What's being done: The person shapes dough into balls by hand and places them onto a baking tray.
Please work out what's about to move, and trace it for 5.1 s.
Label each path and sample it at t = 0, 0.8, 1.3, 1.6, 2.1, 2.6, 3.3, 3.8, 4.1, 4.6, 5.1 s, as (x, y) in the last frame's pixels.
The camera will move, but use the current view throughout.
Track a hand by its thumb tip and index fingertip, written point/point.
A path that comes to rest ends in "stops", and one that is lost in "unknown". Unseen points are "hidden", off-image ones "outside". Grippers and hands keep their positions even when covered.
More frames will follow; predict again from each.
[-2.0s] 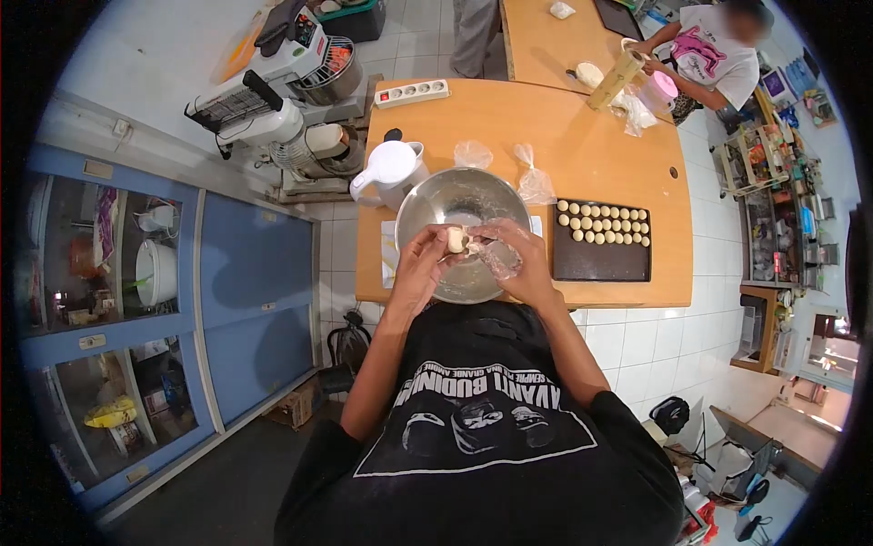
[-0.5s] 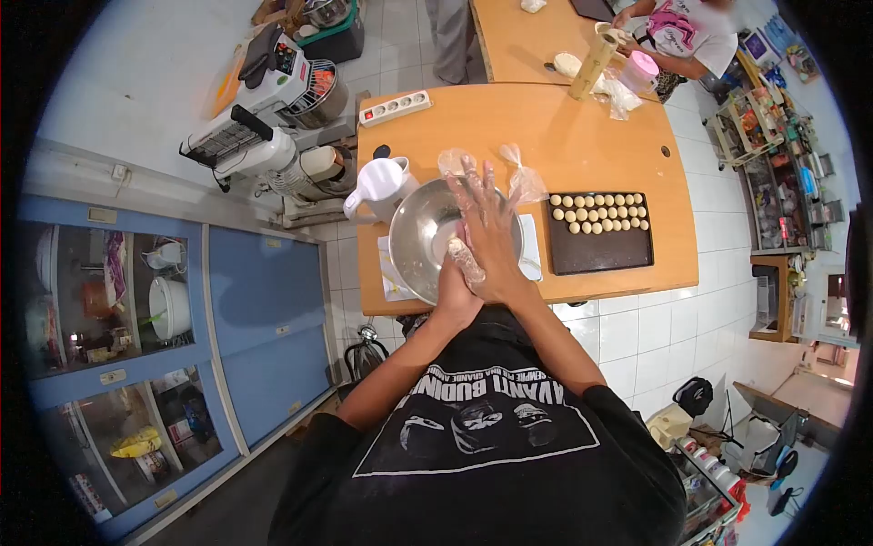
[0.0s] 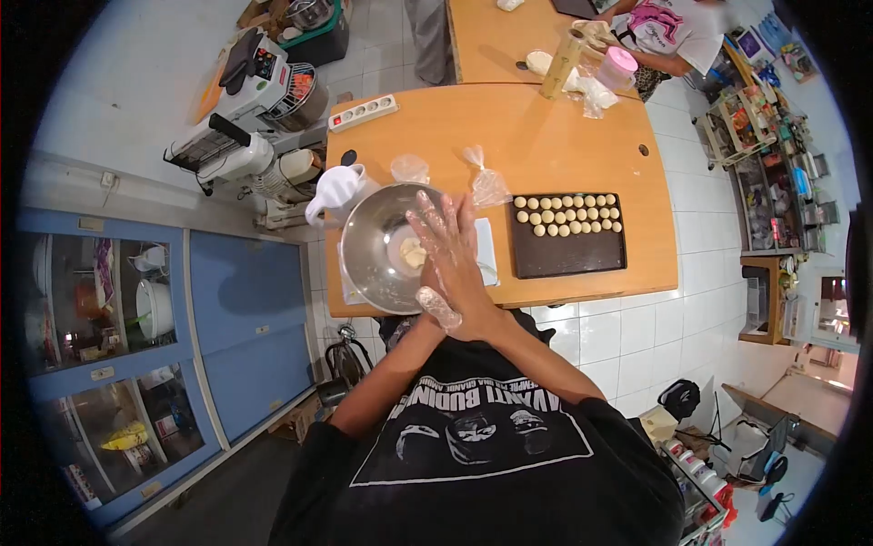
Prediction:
left hand: (438, 235)/(444, 193) (388, 227)/(395, 192) (338, 219)/(369, 190) (324, 229)/(352, 196) (311, 220)/(332, 184) (323, 235)/(356, 206) (324, 244)/(359, 214) (311, 226)/(356, 194) (308, 250)/(343, 203) (306, 218)/(349, 181) (329, 209)/(369, 191)

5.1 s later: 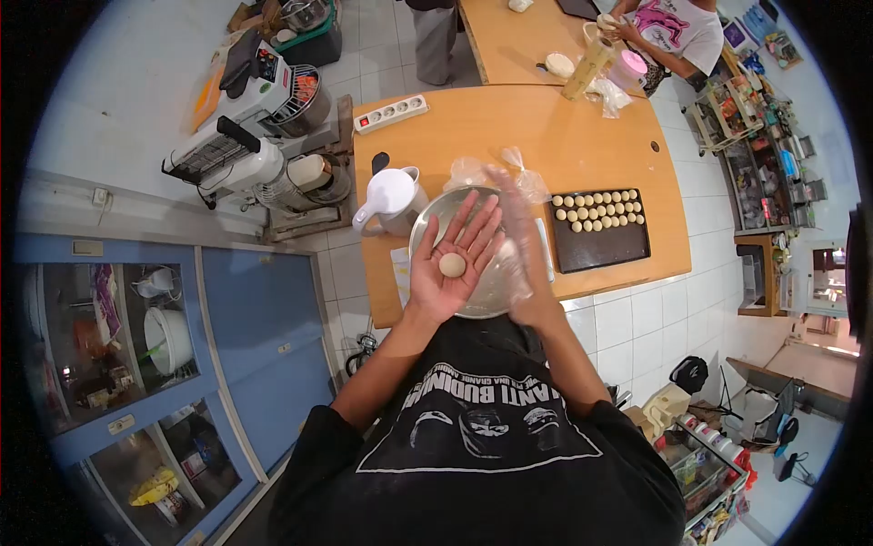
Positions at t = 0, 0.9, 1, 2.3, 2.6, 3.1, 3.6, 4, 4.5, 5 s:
small pale dough ball: (452, 265) (449, 270) (449, 270) (454, 279) (459, 277) (450, 282) (454, 282) (459, 283) stops
left hand: (431, 215)/(475, 196) (422, 220)/(478, 202) (423, 223)/(475, 203) (448, 225)/(499, 229) (451, 225)/(499, 228) (432, 223)/(494, 216) (446, 224)/(501, 222) (454, 227)/(502, 232) stops
right hand: (474, 252)/(492, 181) (469, 284)/(466, 262) (468, 281)/(465, 261) (484, 296)/(465, 259) (483, 294)/(464, 260) (479, 290)/(470, 260) (478, 292)/(462, 258) (482, 293)/(465, 257) (486, 300)/(461, 255) (485, 298)/(471, 251)

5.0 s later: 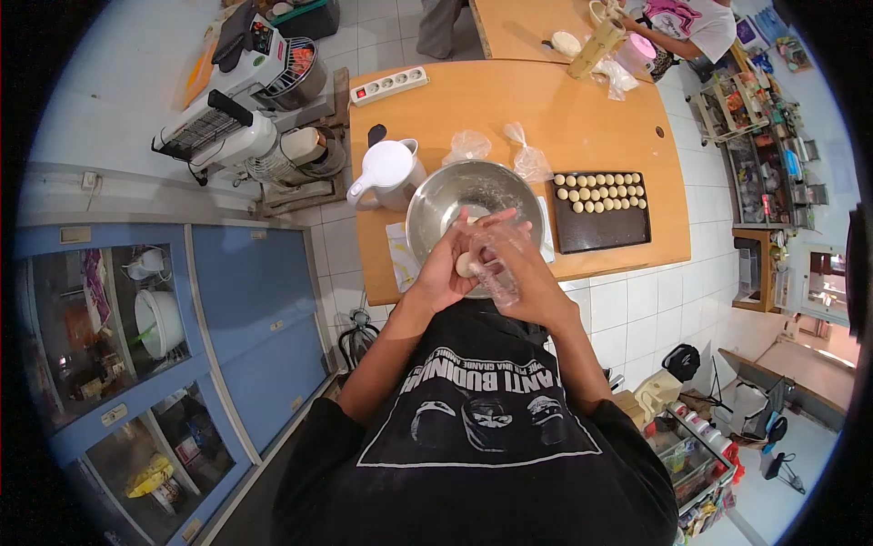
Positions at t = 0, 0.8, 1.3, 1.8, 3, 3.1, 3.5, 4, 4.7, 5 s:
left hand: (460, 206)/(511, 212) (459, 223)/(503, 193) (459, 210)/(496, 163) (429, 217)/(479, 149) (486, 225)/(508, 182) (472, 209)/(498, 159) (474, 205)/(507, 165) (471, 236)/(510, 194) (455, 211)/(512, 192) (458, 221)/(517, 200)
right hand: (487, 278)/(474, 228) (459, 268)/(474, 182) (458, 286)/(477, 173) (468, 271)/(485, 171) (505, 238)/(523, 178) (494, 248)/(506, 193) (477, 265)/(486, 216) (491, 247)/(494, 200) (478, 251)/(486, 197) (463, 246)/(470, 199)

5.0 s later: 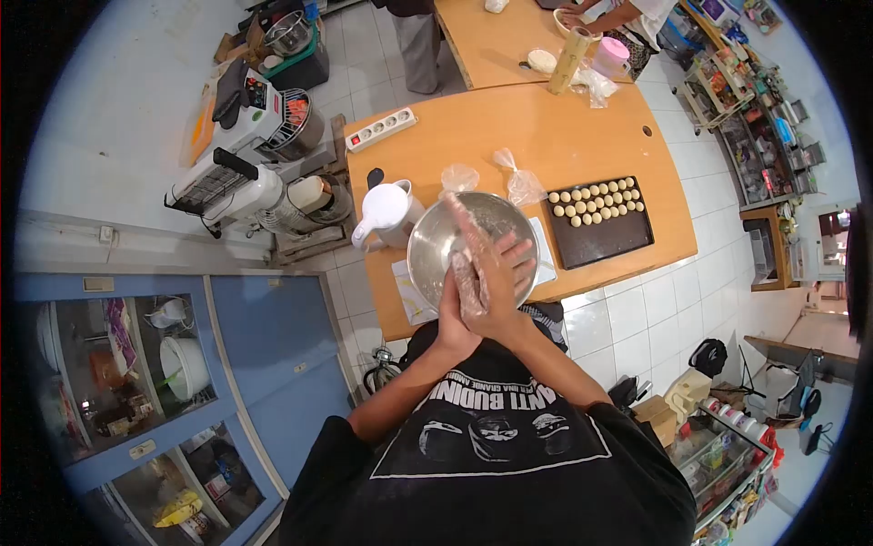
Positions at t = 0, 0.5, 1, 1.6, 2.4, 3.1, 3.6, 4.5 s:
left hand: (441, 253)/(496, 226) (426, 234)/(469, 207) (437, 249)/(478, 218) (414, 235)/(467, 209) (404, 237)/(456, 218) (424, 259)/(479, 238) (410, 241)/(457, 214) (458, 236)/(499, 210)
right hand: (452, 274)/(451, 231) (455, 277)/(453, 230) (454, 279)/(444, 239) (446, 290)/(438, 248) (437, 287)/(424, 255) (445, 285)/(434, 252) (445, 285)/(430, 254) (468, 283)/(458, 241)

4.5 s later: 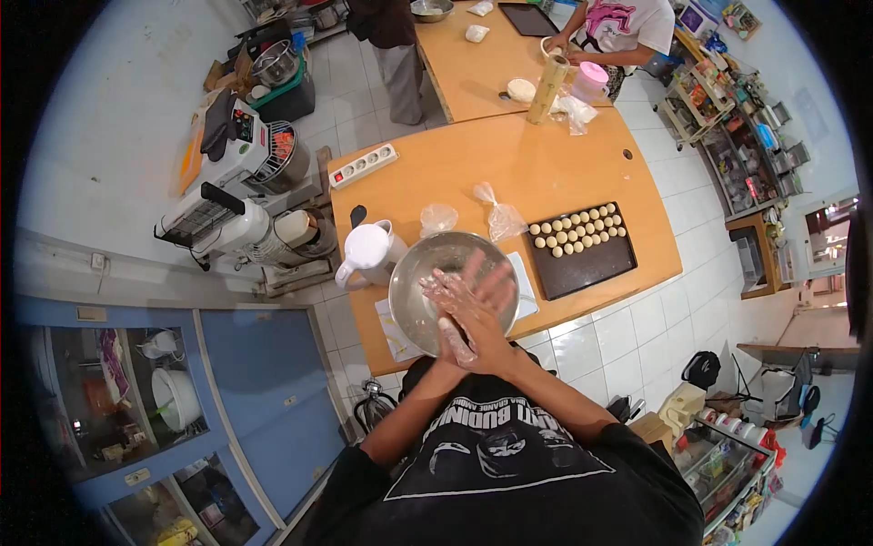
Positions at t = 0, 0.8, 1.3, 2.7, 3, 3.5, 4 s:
small pale dough ball: hidden (563, 262) (594, 265) (543, 254) stops
left hand: (434, 281)/(474, 253) (549, 240)/(569, 237) (580, 247)/(592, 248) (538, 259)/(538, 261) (539, 260)/(540, 264) (560, 265)/(563, 269) (516, 230)/(520, 230)
right hand: (444, 326)/(433, 288) (581, 276)/(583, 242) (601, 274)/(594, 255) (550, 264)/(542, 249) (550, 263)/(543, 248) (569, 256)/(567, 239) (572, 253)/(573, 237)

